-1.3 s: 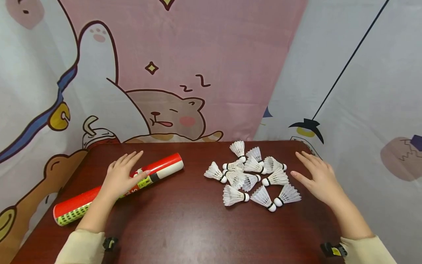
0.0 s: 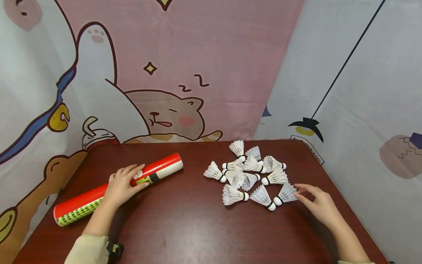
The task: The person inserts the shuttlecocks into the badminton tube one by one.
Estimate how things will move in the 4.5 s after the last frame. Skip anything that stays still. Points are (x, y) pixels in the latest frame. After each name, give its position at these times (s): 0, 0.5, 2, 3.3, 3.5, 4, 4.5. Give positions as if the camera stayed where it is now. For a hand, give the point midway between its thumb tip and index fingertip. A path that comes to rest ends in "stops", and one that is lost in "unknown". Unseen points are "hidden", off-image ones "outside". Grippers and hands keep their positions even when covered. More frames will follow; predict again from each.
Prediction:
red badminton tube: (120, 188) (120, 188) (131, 188) (140, 190) (141, 190) stops
white shuttlecock: (286, 194) (285, 196) (286, 187) (260, 167) (254, 164) (239, 161) (225, 164)
left hand: (150, 175) (150, 177) (158, 180) (164, 185) (164, 185) (169, 186) (169, 187)
right hand: (300, 191) (300, 193) (303, 191) (278, 171) (270, 168) (254, 163) (241, 166)

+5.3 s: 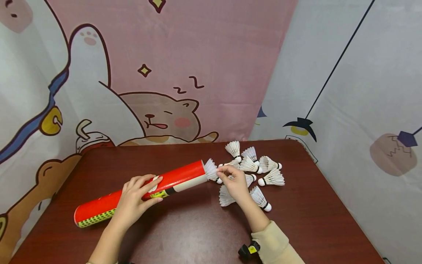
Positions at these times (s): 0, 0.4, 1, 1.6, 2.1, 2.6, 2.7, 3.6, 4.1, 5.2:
white shuttlecock: (259, 198) (259, 198) (259, 198) (259, 198) (259, 198) (259, 198) (259, 198) (259, 198) (259, 200) (258, 207)
right hand: (221, 173) (213, 178) (210, 177) (209, 179) (224, 176) (243, 178) (247, 180) (259, 189) (260, 192) (264, 199)

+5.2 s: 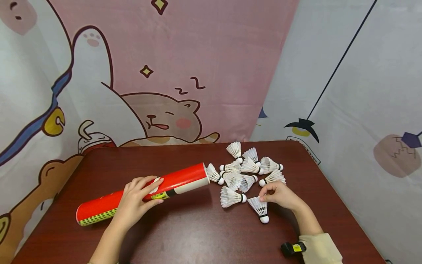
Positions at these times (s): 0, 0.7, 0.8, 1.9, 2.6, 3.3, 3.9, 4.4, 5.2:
white shuttlecock: (260, 208) (252, 192) (251, 190) (232, 170) (216, 169) (210, 171) (209, 172) hidden hidden
right hand: (265, 200) (263, 190) (263, 189) (246, 173) (231, 171) (219, 177) (215, 181) (211, 183) (229, 175)

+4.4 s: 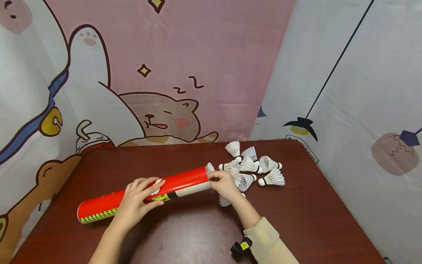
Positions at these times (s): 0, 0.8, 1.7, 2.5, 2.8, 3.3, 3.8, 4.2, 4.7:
white shuttlecock: (272, 178) (272, 178) (272, 178) (272, 178) (272, 178) (271, 179) (271, 179) (271, 174) (262, 170)
right hand: (210, 183) (228, 174) (269, 169) (288, 171) (288, 174) (286, 178) (287, 178) (289, 173) (281, 171)

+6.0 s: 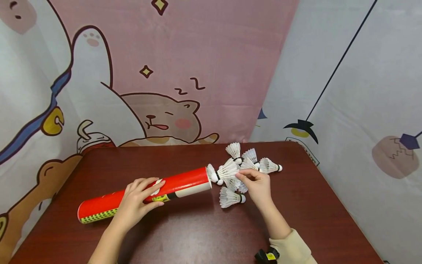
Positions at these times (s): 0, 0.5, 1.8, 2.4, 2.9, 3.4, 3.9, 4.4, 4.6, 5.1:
white shuttlecock: (227, 171) (214, 174) hidden hidden hidden hidden hidden hidden hidden hidden
right hand: (242, 175) (227, 178) (211, 186) (211, 188) (225, 180) (247, 176) (252, 180) (250, 182) (250, 182) (257, 181)

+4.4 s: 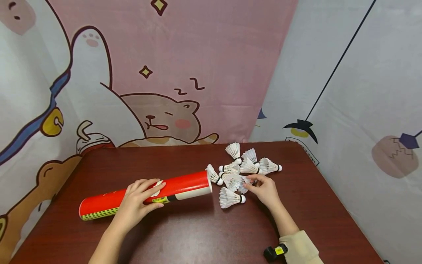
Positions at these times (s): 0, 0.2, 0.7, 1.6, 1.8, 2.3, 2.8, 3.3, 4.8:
white shuttlecock: (244, 184) (243, 184) (246, 184) (249, 181) (246, 180) (226, 180) (217, 181) (212, 182) hidden
right hand: (250, 182) (250, 183) (257, 181) (263, 173) (259, 172) (240, 173) (225, 174) (216, 179) (227, 174)

